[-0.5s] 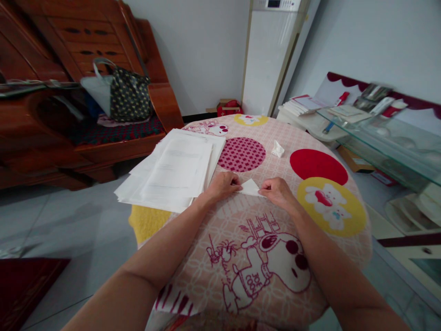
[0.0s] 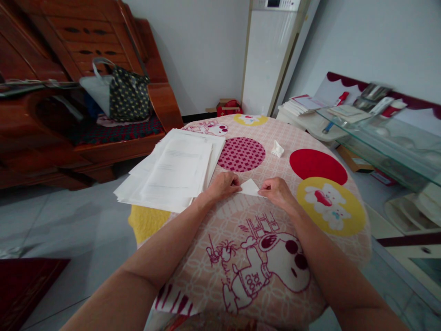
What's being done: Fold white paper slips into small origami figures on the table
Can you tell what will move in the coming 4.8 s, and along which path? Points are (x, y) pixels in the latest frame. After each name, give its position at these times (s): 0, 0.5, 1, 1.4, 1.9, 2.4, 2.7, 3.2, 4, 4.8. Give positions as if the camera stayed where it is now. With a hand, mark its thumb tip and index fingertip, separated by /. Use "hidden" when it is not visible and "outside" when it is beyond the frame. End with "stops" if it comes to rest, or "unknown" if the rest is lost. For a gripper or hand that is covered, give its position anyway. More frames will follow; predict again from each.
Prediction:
folded white paper slip: (249, 188) (250, 187) (252, 186) (253, 186) (252, 185) (252, 187) (248, 188) (248, 187) (258, 189) (255, 187)
left hand: (239, 189)/(237, 189) (238, 188)/(242, 185) (238, 192)/(254, 196) (237, 191)/(253, 194) (239, 190)/(253, 192) (244, 192)/(252, 189) (230, 190)/(244, 184) (241, 190)/(242, 185) (251, 185)/(251, 176) (250, 181)/(252, 166)
right hand: (260, 192)/(263, 196) (260, 192)/(262, 195) (257, 193)/(255, 194) (259, 196)/(258, 196) (257, 192)/(258, 193) (255, 194)/(254, 195) (255, 194)/(255, 195) (254, 195)/(255, 194) (260, 179)/(262, 185) (255, 178)/(254, 185)

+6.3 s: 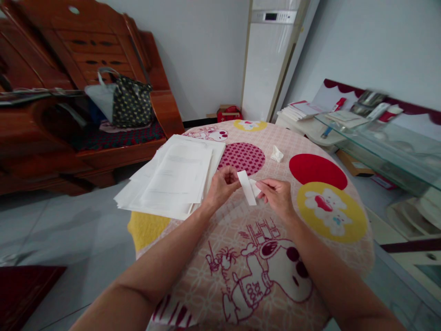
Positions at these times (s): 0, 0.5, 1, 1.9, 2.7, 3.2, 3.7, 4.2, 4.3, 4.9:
folded white paper slip: (248, 188) (247, 179) (249, 188) (248, 198) (251, 199) (251, 200) (252, 200) (251, 200) (251, 202) (254, 188)
left hand: (244, 184)/(237, 181) (243, 174)/(239, 176) (246, 185)/(245, 189) (250, 191)/(247, 194) (254, 192)/(247, 193) (253, 190)/(249, 192) (254, 190)/(251, 188) (255, 188)/(249, 194) (256, 189)/(249, 194) (247, 187)/(244, 190)
right hand: (257, 183)/(256, 189) (255, 186)/(252, 190) (258, 183)/(252, 180) (258, 191)/(255, 194) (255, 189)/(258, 196) (255, 191)/(258, 198) (254, 191)/(256, 195) (258, 182)/(261, 199) (254, 187)/(259, 199) (269, 181)/(269, 185)

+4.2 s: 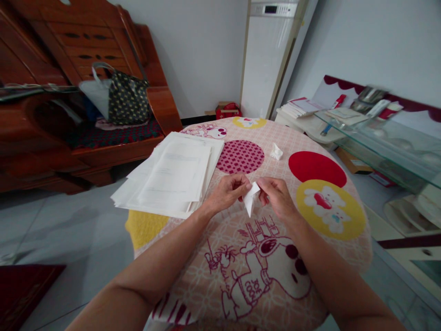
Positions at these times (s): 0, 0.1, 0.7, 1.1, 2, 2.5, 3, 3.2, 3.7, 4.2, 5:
folded white paper slip: (250, 198) (250, 200) (252, 186) (246, 192) (250, 195) stops
left hand: (254, 186)/(248, 192) (255, 186)/(248, 192) (246, 185)/(243, 188) (247, 189)/(242, 189) (252, 187)/(251, 185) (253, 188)/(249, 191) (258, 193)/(250, 186) (255, 191)/(249, 189) (254, 188)/(251, 186) stops
right hand: (257, 180)/(260, 197) (253, 185)/(258, 197) (268, 178)/(268, 183) (262, 189)/(254, 177) (258, 188)/(255, 187) (257, 189)/(255, 190) (256, 186)/(256, 191) (255, 186)/(256, 191) (256, 188)/(256, 190) (255, 188)/(255, 190) (256, 185)/(258, 195)

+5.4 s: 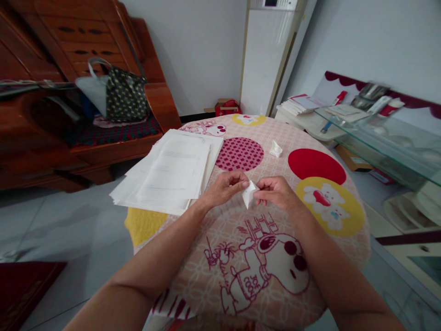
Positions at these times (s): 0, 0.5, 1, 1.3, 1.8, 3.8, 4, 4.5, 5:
folded white paper slip: (249, 193) (251, 200) (251, 200) (251, 200) stops
left hand: (250, 184)/(246, 189) (244, 202)/(246, 202) (243, 196)/(246, 195) (242, 196)/(245, 196) (242, 197)/(244, 195) (249, 203)/(251, 204) (248, 204)/(253, 201) stops
right hand: (254, 195)/(255, 197) (255, 202)/(258, 204) (257, 198)/(259, 197) (256, 196)/(258, 198) (258, 197)/(258, 196) (257, 197)/(258, 194) (258, 200)/(260, 195) (261, 199)/(261, 195) (257, 204)/(259, 196)

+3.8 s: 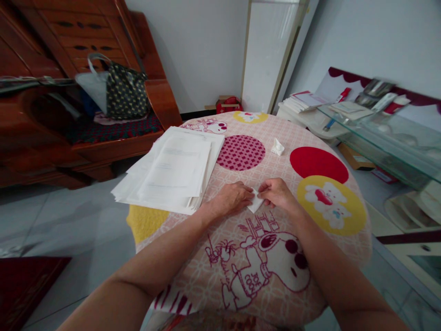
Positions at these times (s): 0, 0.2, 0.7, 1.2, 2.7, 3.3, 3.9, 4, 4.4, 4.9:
left hand: (250, 201)/(252, 202) (249, 202)/(254, 199) (249, 202)/(255, 198) (249, 200)/(255, 199) (240, 195)/(255, 198) (237, 197)/(255, 199) (245, 196)/(255, 194) (247, 196)/(255, 187) (248, 197)/(254, 187) (247, 199)/(247, 190)
right hand: (258, 195)/(259, 193) (260, 198)/(261, 194) (262, 197)/(262, 193) (258, 202)/(260, 194) (256, 207)/(258, 205) (257, 211)/(248, 206) (260, 202)/(264, 207) (261, 193)/(267, 198) (259, 199)/(262, 197) (259, 200)/(261, 197)

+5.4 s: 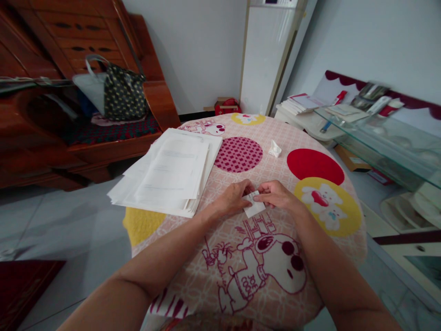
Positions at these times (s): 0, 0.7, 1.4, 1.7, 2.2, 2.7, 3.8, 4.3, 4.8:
folded white paper slip: (254, 204) (250, 201) (249, 192) (250, 187) (249, 193) (246, 198) (249, 198) stops
left hand: (249, 204)/(252, 194) (252, 190)/(248, 194) (249, 183)/(239, 192) (249, 181)/(244, 191) (244, 186)/(242, 189) (244, 188)/(246, 188) (247, 206)/(251, 203) (245, 199)/(245, 202) (242, 199)/(241, 203)
right hand: (253, 200)/(259, 199) (253, 192)/(260, 198) (255, 185)/(263, 195) (257, 182)/(265, 193) (254, 193)/(261, 199) (249, 205)/(258, 208) (252, 205)/(252, 200) (255, 200)/(252, 199) (257, 202)/(261, 210)

